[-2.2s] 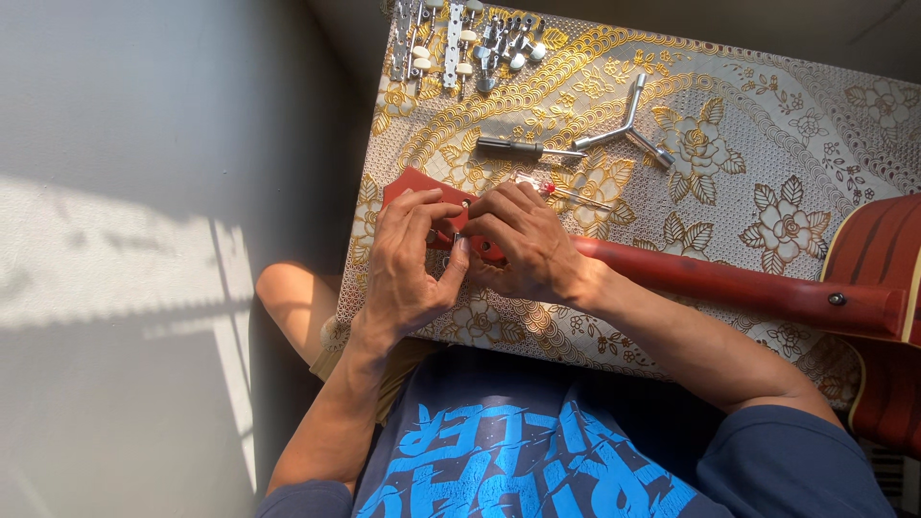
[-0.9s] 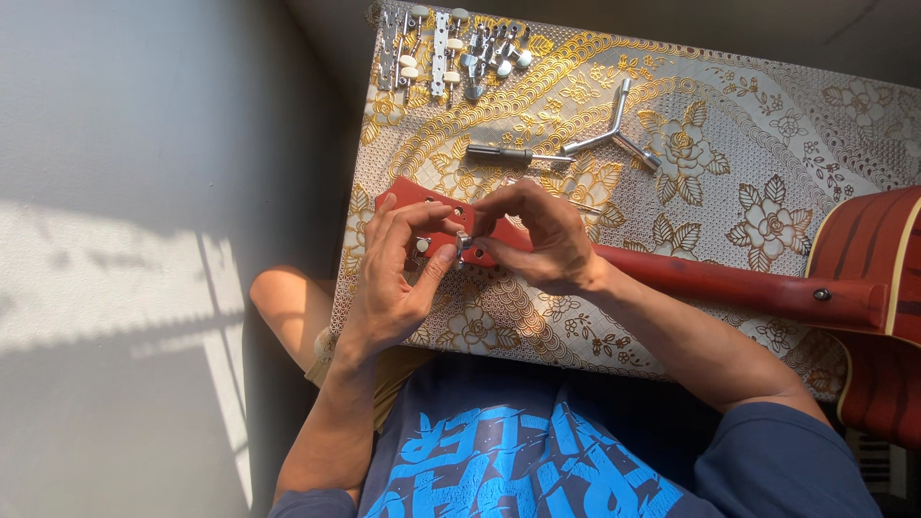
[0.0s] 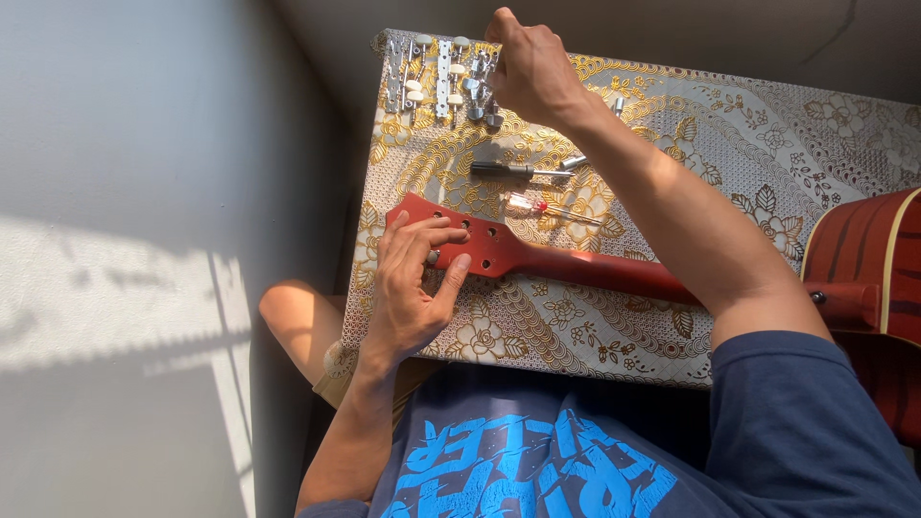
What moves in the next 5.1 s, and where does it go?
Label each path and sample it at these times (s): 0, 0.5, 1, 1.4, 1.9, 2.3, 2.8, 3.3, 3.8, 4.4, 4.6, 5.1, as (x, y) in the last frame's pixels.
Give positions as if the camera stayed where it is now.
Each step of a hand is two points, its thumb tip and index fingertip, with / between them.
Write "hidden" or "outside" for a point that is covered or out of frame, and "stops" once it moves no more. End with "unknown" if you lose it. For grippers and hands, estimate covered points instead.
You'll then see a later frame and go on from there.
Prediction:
small screwdriver with clear and red handle: (548, 210) (537, 204) (487, 196) (457, 214) (441, 214) (425, 216) (421, 219) (417, 219) (413, 220) (425, 229) stops
left hand: (464, 259)/(463, 241) (410, 247)/(446, 236) (455, 266)/(436, 238) (451, 255)/(435, 244) (438, 249)/(433, 247) stops
right hand: (509, 69)/(494, 40) (524, 213)/(530, 197) (485, 207)/(482, 189) (458, 235)/(460, 208) (456, 239)/(457, 214) (447, 245)/(446, 233) (444, 247)/(441, 245) (442, 246)/(427, 246) (443, 239)/(434, 238) (447, 251)/(444, 245) (448, 245)/(437, 241) (450, 243)/(448, 241)

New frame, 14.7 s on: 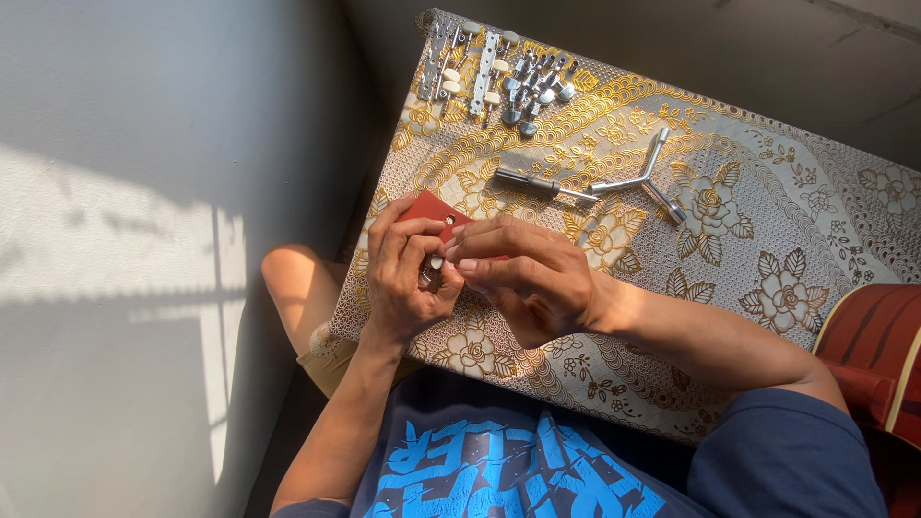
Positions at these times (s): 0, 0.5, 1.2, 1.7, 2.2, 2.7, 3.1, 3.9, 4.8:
right hand: (468, 280)/(453, 269) (476, 273)/(454, 267) (474, 278)/(457, 270) (477, 274)/(463, 273) (470, 271)/(461, 272) (465, 270)/(458, 270) (477, 271)/(462, 263) (486, 274)/(461, 273) (482, 265)/(457, 273)

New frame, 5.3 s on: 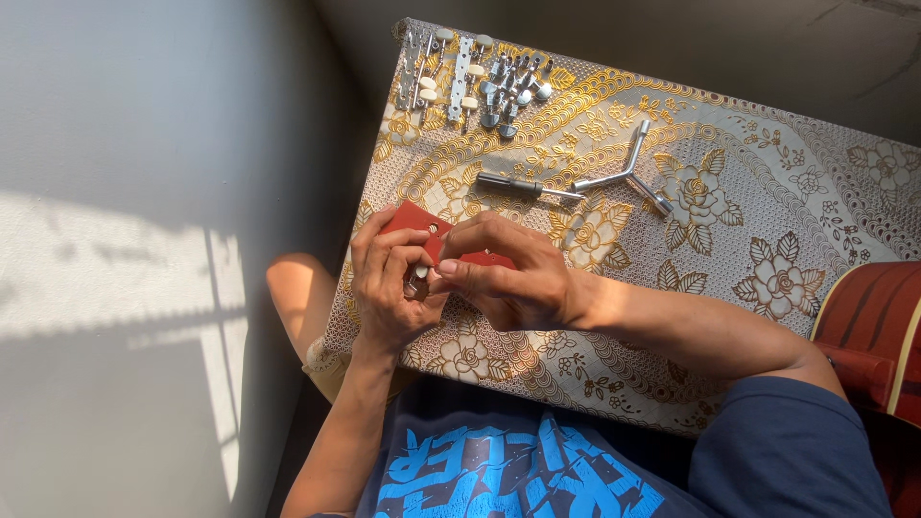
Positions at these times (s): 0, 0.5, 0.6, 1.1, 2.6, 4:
chrome guitar tuning peg: (419, 276) (419, 276) (419, 276) (420, 278) (424, 277) (554, 329)
small screwdriver with clear and red handle: hidden hidden (463, 244) (484, 229) hidden (524, 288)
left hand: (437, 264)/(429, 267) (433, 265)/(428, 268) (433, 265)/(429, 268) (433, 274)/(428, 262) (432, 277)/(427, 269) (484, 313)/(481, 311)
right hand: (446, 279)/(437, 274) (472, 265)/(451, 262) (480, 244)/(466, 232) (488, 164)/(484, 151) (444, 274)/(437, 270) (448, 238)/(438, 237)

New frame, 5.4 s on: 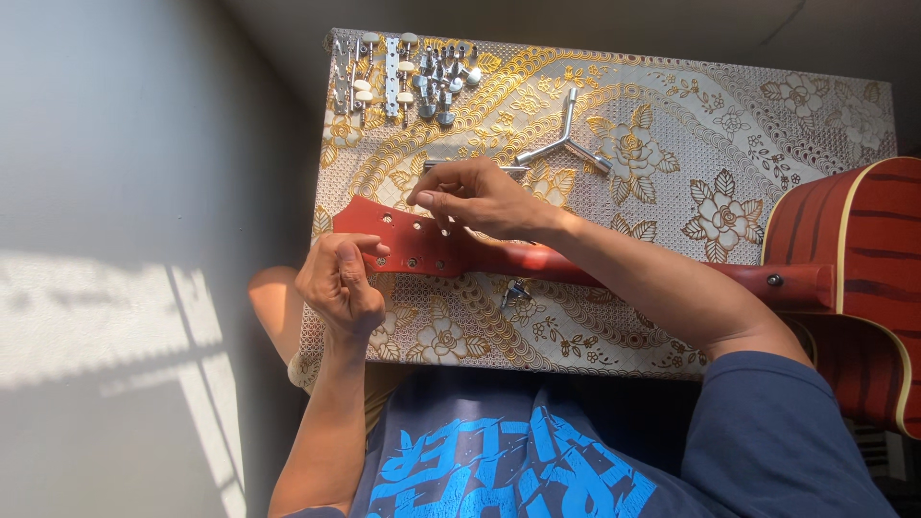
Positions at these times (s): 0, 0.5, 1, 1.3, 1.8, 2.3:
small screwdriver with clear and red handle: (458, 223) (478, 192) (497, 199) (505, 203) stops
left hand: (344, 245)/(381, 248) (369, 234)/(390, 248) (377, 233)/(393, 252) (379, 230)/(393, 252) (363, 209)/(360, 196) (390, 207)/(386, 203)
right hand: (415, 199)/(410, 206) (473, 198)/(458, 183) (477, 202)/(479, 192) (512, 289)/(515, 284) (509, 281)/(511, 282) (490, 190)/(495, 192)

